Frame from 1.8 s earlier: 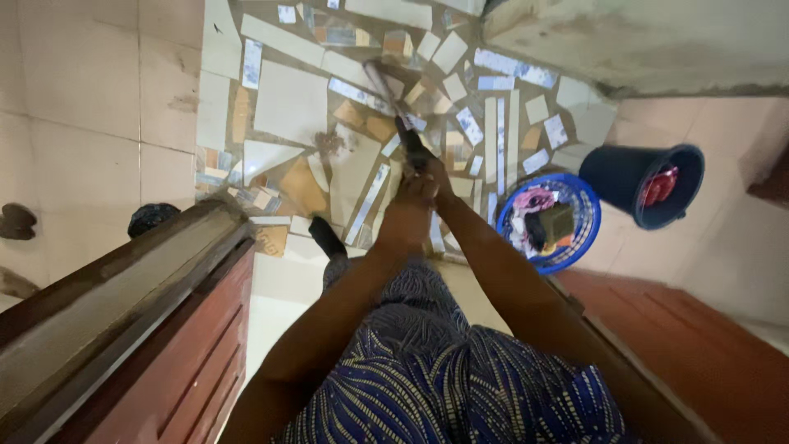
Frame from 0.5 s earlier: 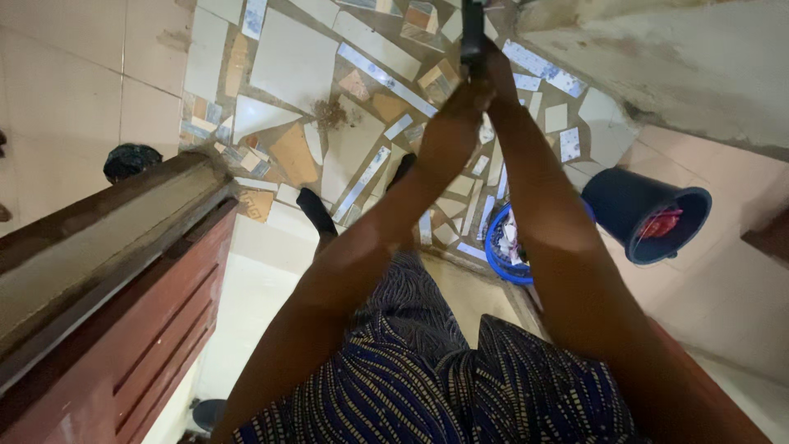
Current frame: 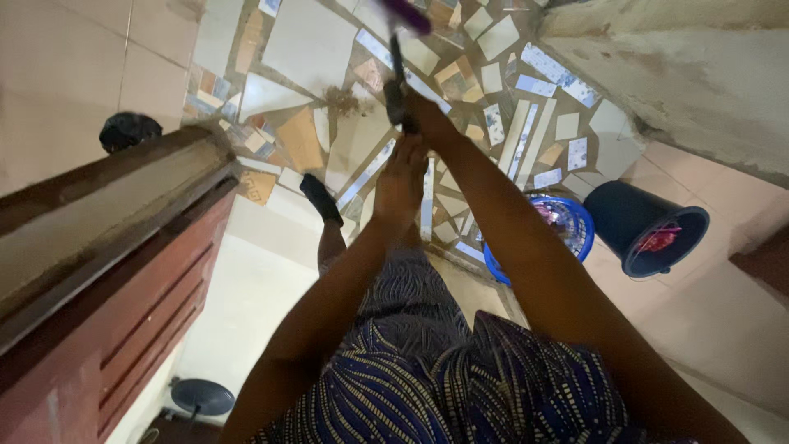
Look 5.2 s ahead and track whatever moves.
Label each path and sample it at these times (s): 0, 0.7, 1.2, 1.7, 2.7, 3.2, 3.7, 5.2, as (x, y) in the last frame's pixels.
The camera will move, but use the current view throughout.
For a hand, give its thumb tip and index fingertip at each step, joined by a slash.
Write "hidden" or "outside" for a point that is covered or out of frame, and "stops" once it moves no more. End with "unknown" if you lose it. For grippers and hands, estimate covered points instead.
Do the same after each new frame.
purple-bristled broom with black handle: (397, 59) (374, 90) (375, 126) (365, 121) (267, 207) (264, 272) (312, 302) (269, 237)
left hand: (421, 167)/(427, 144) (402, 175)/(406, 150) (394, 211)/(405, 191) (370, 177)/(372, 164) (299, 194)/(267, 177) (286, 233)/(274, 231) (329, 267)/(319, 263) (303, 189)/(299, 185)
right hand: (405, 91)/(394, 94) (384, 106)/(382, 100) (397, 133)/(382, 134) (382, 117)/(380, 115) (274, 194)/(281, 186) (267, 277)/(267, 264) (299, 303)/(299, 292) (278, 242)/(284, 233)

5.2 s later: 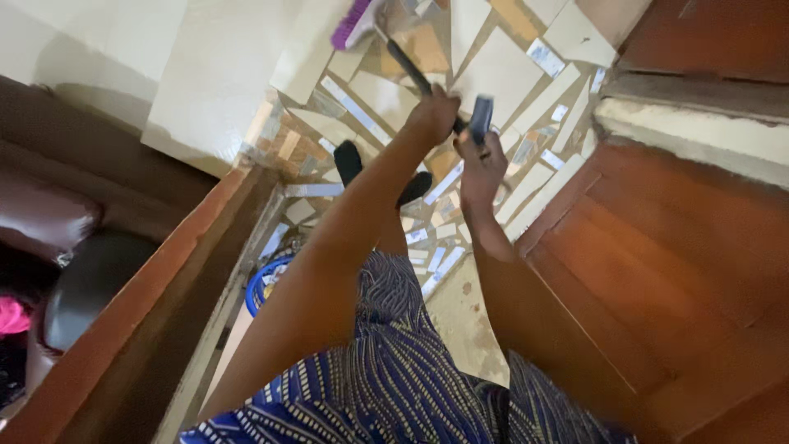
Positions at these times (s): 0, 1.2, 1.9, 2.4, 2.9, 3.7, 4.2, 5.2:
purple-bristled broom with black handle: (407, 64) (462, 55) (479, 128) (452, 145) (511, 164) (518, 181) (585, 176) (571, 239)
left hand: (450, 112)/(449, 103) (472, 91)/(481, 76) (502, 182)/(506, 173) (481, 182)/(479, 177) (537, 204)/(537, 195) (528, 226)/(532, 218) (594, 205)/(598, 198) (576, 244)/(589, 232)
right hand: (463, 130)/(465, 133) (493, 114)/(497, 108) (518, 205)/(524, 200) (494, 210)/(498, 201) (559, 231)/(565, 227) (554, 256)/(554, 247) (598, 226)/(605, 214) (625, 297)/(633, 284)

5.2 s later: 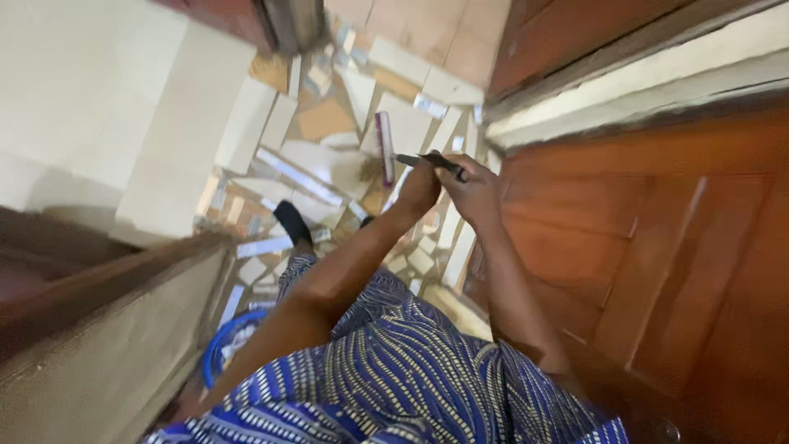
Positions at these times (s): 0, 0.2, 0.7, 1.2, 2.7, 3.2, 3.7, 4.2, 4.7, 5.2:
purple-bristled broom with black handle: (408, 159) (407, 139) (296, 68) outside outside outside outside outside outside outside
left hand: (434, 179)/(441, 168) (426, 139)/(431, 125) (317, 100)/(306, 82) (85, 75)/(54, 38) outside outside outside outside outside outside
right hand: (441, 172)/(445, 162) (432, 157)/(444, 129) (276, 87)/(299, 71) outside outside outside outside outside outside outside

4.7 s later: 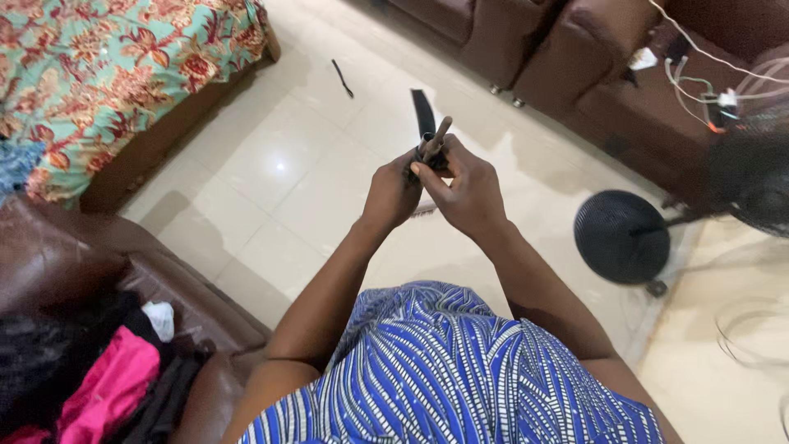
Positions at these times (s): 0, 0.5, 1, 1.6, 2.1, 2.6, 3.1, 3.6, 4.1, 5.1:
purple-bristled broom with black handle: (425, 148) (407, 1) outside outside outside outside outside outside outside outside
left hand: (423, 171)/(429, 156) (410, 33)/(411, 21) outside outside outside outside outside outside outside outside
right hand: (417, 169)/(429, 155) (407, 0)/outside outside outside outside outside outside outside outside outside

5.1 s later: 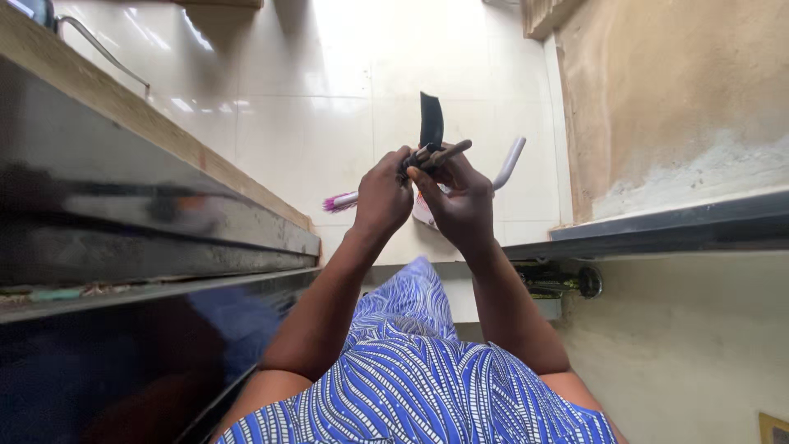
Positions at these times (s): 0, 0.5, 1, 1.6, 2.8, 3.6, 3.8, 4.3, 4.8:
purple-bristled broom with black handle: (417, 158) (400, 30) outside outside outside outside outside outside outside
left hand: (406, 171)/(412, 150) (392, 59)/(394, 40) outside outside outside outside outside outside outside
right hand: (414, 174)/(422, 148) (394, 32)/(399, 8) outside outside outside outside outside outside outside

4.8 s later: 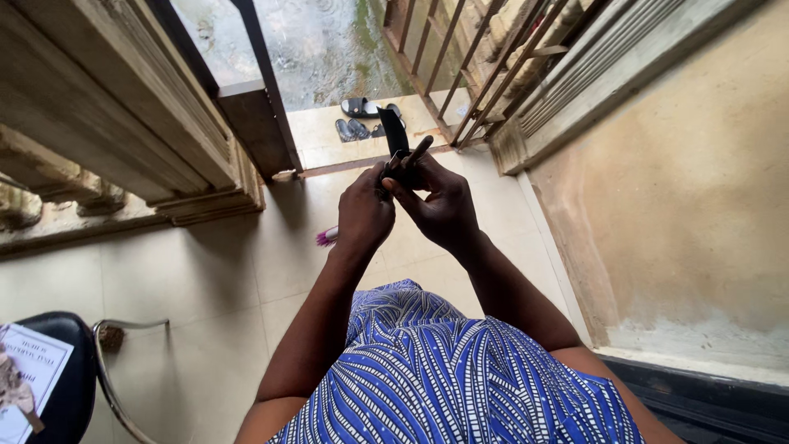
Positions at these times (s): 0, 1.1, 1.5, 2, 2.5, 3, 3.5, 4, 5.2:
purple-bristled broom with black handle: (392, 166) (320, 160) (269, 180) (190, 212) (144, 247) (162, 257) (123, 263) (143, 258) outside
left hand: (388, 184)/(389, 167) (320, 176)/(320, 163) (270, 184)/(271, 172) (212, 219)/(199, 201) (178, 238)/(169, 223) (181, 251)/(174, 246) (177, 241)/(171, 235) (183, 244)/(178, 237) outside
right hand: (387, 186)/(393, 160) (322, 172)/(319, 155) (270, 181)/(266, 167) (180, 214)/(180, 204) (143, 235)/(148, 227) (165, 259)/(163, 245) (127, 217)/(147, 228) (184, 232)/(186, 239) outside

